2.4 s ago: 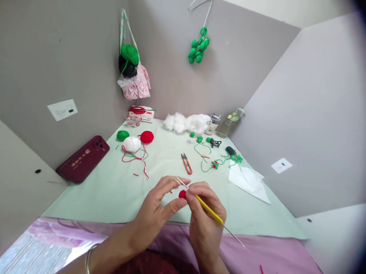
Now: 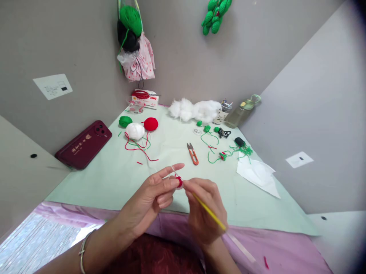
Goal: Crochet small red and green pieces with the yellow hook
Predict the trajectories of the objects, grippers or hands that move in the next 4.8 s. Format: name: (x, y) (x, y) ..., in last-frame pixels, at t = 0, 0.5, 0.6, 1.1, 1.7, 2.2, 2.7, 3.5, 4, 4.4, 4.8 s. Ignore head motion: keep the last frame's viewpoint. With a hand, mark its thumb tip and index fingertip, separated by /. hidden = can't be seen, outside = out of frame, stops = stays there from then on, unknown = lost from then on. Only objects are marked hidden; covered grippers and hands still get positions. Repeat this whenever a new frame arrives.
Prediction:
yellow crochet hook: (210, 212) (211, 211) (232, 192) (219, 176) (221, 185) (225, 184) (225, 185) (195, 220) (197, 217) (218, 189) (226, 199)
right hand: (190, 192)/(183, 182) (190, 189)/(184, 183) (205, 182)/(196, 180) (207, 173)/(197, 179) (201, 180)/(190, 183) (203, 179)/(194, 179) (206, 182)/(194, 180) (184, 191)/(176, 185) (186, 188)/(177, 182) (197, 180)/(188, 179) (201, 190)/(190, 184)

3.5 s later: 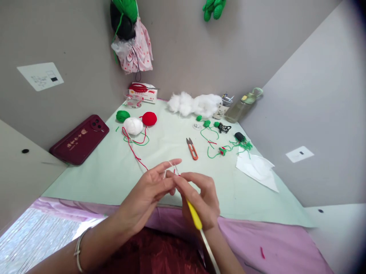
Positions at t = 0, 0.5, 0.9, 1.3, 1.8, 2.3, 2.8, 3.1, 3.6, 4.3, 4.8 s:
yellow crochet hook: (194, 215) (197, 212) (219, 184) (227, 195) (220, 187) (223, 181) (225, 180) (216, 212) (225, 184) (218, 183) (221, 182)
small red and white crochet piece: (174, 176) (178, 179) (181, 181) (177, 179) (181, 182) (180, 179) (180, 181) (178, 180) (179, 179) (182, 181) (180, 182)
left hand: (180, 174)/(181, 160) (184, 174)/(184, 159) (187, 175)/(187, 161) (181, 175)/(181, 160) (186, 176)/(186, 160) (184, 173)/(185, 161) (184, 177)/(184, 163) (184, 177)/(181, 160) (184, 174)/(183, 159) (187, 176)/(186, 163) (187, 178)/(186, 158)
right hand: (184, 187)/(175, 181) (185, 184)/(177, 178) (197, 175)/(188, 175) (202, 185)/(190, 179) (200, 180)/(189, 180) (203, 176)/(194, 177) (207, 178)/(195, 178) (195, 195)/(184, 186) (204, 179)/(193, 178) (196, 176)/(187, 175) (201, 179)/(192, 178)

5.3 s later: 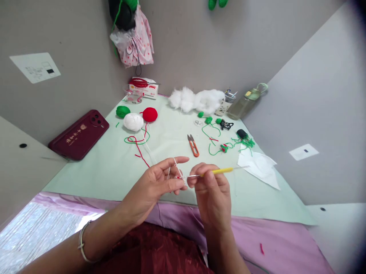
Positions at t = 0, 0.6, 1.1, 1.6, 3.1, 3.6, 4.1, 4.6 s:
yellow crochet hook: (218, 171) (225, 172) (219, 218) (231, 204) (224, 178) (222, 186) (220, 176) (228, 196)
left hand: (188, 179)/(189, 159) (183, 172)/(185, 160) (182, 174)/(183, 158) (183, 174)/(182, 156) (183, 169)/(183, 153) (184, 168)/(188, 159) (186, 171)/(187, 159) (183, 174)/(184, 159)
right hand: (206, 170)/(196, 176) (211, 171)/(201, 176) (192, 197)/(184, 187) (202, 190)/(192, 185) (209, 172)/(199, 174) (197, 176)/(190, 172) (202, 171)/(194, 172) (200, 185)/(190, 181)

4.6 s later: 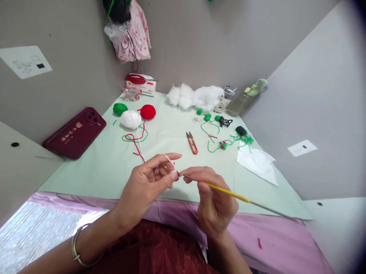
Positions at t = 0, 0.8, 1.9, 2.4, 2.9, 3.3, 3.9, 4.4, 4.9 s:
yellow crochet hook: (226, 193) (221, 192) (218, 172) (210, 186) (261, 175) (263, 176) (238, 170) (236, 173) (233, 173)
small red and white crochet piece: (177, 174) (174, 172) (179, 176) (176, 174) (251, 192) (252, 190) (220, 186) (220, 189) (218, 189)
left hand: (181, 172)/(182, 156) (179, 167)/(181, 155) (188, 178)/(187, 158) (186, 173)/(183, 153) (147, 150)/(148, 153) (128, 134)/(129, 137) (128, 146)/(129, 144) (133, 136)/(135, 136) (132, 120)/(131, 110)
right hand: (199, 182)/(188, 178) (195, 179)/(186, 175) (203, 170)/(194, 172) (186, 176)/(181, 173) (252, 174)/(248, 175) (255, 173)/(249, 175) (226, 170)/(218, 172) (225, 173)/(217, 176) (221, 173)/(215, 178)

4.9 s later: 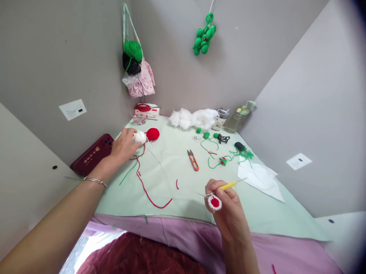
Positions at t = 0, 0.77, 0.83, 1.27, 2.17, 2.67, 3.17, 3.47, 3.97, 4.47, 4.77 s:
yellow crochet hook: (226, 186) (218, 187) (217, 186) (214, 186) (187, 185) (188, 187) (188, 184) (201, 182) (203, 215) (207, 215) (200, 218)
small red and white crochet piece: (214, 202) (206, 203) (206, 204) (202, 203) (181, 206) (184, 208) (179, 207) (185, 200) (176, 192) (178, 194) (177, 191)
white yarn ball: (139, 138) (163, 121) (165, 121) (164, 115) stops
small green yarn ball: (130, 133) (130, 133) (130, 133) (128, 143) (133, 150) stops
left hand: (141, 142)/(140, 134) (150, 137)/(149, 132) (149, 142)/(148, 137) (150, 128)/(153, 129) (145, 126)/(149, 128) (183, 177)/(190, 168) (181, 179)/(186, 181) (171, 168)/(171, 170) (182, 187)/(181, 166) (184, 190)/(184, 171) (184, 189)/(180, 168)
right hand: (216, 187)/(212, 192) (209, 189)/(204, 194) (208, 189)/(203, 194) (204, 187)/(199, 194) (178, 190)/(173, 192) (180, 192)/(174, 195) (177, 191)/(173, 194) (188, 186)/(184, 182) (185, 192)/(177, 186) (184, 194)/(181, 189) (184, 194)/(177, 189)

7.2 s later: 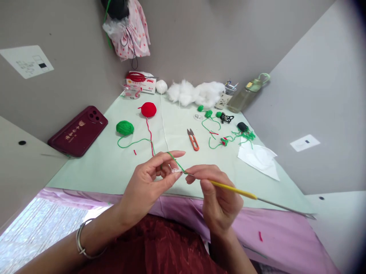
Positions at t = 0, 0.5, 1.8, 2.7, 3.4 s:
yellow crochet hook: (232, 189) (221, 186) (227, 181) (216, 204) (218, 195)
small red and white crochet piece: (177, 172) (187, 176) (187, 180) (186, 175) (188, 176)
left hand: (183, 171)/(186, 154) (184, 170)/(187, 157) (182, 171)/(188, 177) (187, 171)/(190, 155) (189, 169)/(192, 154)
right hand: (200, 179)/(191, 178) (196, 174)/(191, 173) (199, 177)/(191, 180) (192, 179)/(189, 171) (193, 175)/(190, 173)

